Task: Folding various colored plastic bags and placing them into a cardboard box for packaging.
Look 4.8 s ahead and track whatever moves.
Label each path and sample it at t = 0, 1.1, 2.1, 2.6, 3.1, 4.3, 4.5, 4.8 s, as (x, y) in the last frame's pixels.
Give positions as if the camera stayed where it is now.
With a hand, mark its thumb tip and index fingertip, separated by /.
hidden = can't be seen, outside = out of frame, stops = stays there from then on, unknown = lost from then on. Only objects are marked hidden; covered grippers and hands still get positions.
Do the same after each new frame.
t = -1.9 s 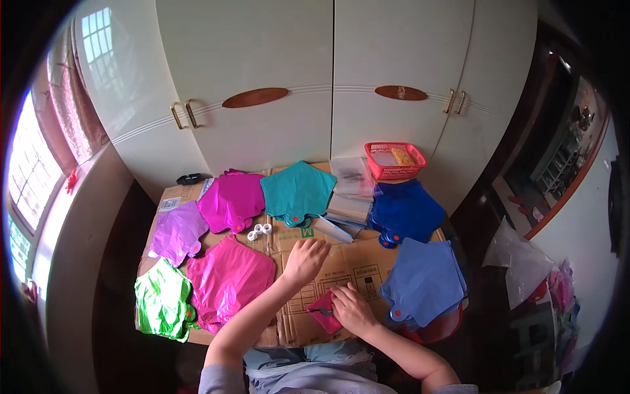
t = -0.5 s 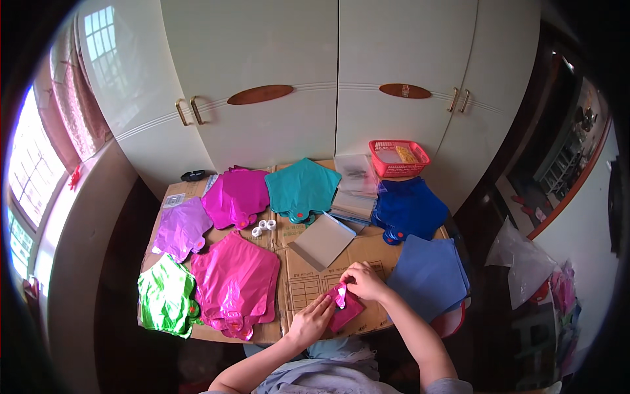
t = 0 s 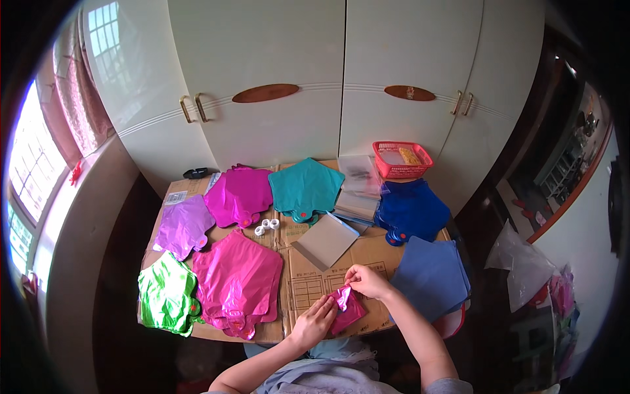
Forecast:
folded pink foil balloon bundle: (345, 309) (334, 312) (360, 284) (315, 284) (312, 285) (322, 284) stops
gray cardboard card with blue flap: (326, 241) (326, 241) (324, 256) (323, 277) stops
left hand: (327, 319)/(336, 303) (304, 311)/(306, 302) (306, 288)/(312, 281) (296, 313)/(293, 301) (300, 312)/(299, 295) (312, 327)/(324, 302) (326, 341)/(330, 306) (332, 341)/(334, 304)
right hand: (350, 283)/(346, 277) (342, 306)/(335, 294) (361, 276)/(359, 269) (311, 279)/(320, 256) (310, 282)/(323, 253) (326, 282)/(318, 265) (317, 259)/(308, 248) (293, 237)/(288, 227)

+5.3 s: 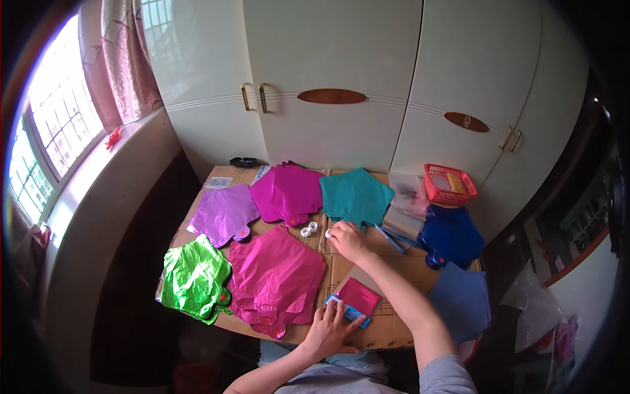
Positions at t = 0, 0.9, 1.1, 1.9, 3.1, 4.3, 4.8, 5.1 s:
folded pink foil balloon bundle: (358, 296) (358, 296) (356, 297) (343, 320) (348, 326) (348, 326) (352, 339) (351, 334)
gray cardboard card with blue flap: (358, 292) (359, 290) (359, 290) (371, 289) stops
small white ribbon roll: (329, 233) (364, 277) stops
left hand: (356, 350)/(367, 316) (356, 351)/(364, 318) (356, 351)/(364, 318) (333, 311)/(340, 305) (341, 320)/(342, 313) (334, 317)/(339, 312) (327, 320)/(338, 319) (326, 316)/(336, 318)
right hand: (330, 236)/(331, 234) (364, 283)/(367, 273) (365, 291)/(370, 285) (352, 341)/(351, 334) (361, 314)/(363, 314) (365, 317)/(363, 316) (371, 320)/(361, 316) (375, 316)/(364, 315)

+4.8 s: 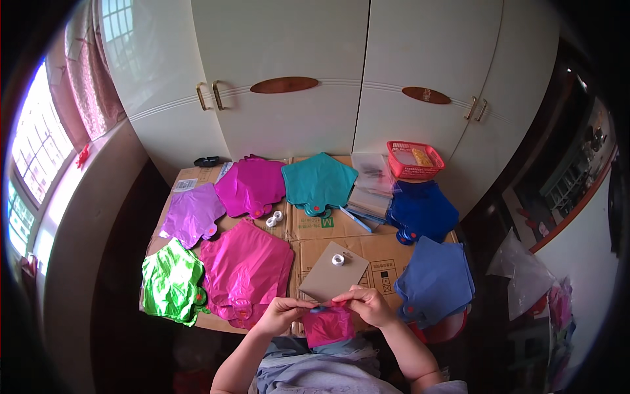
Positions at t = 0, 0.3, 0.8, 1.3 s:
left hand: (302, 308)/(313, 306) (301, 304)/(310, 305) (305, 305)/(313, 306) (311, 298)/(315, 297)

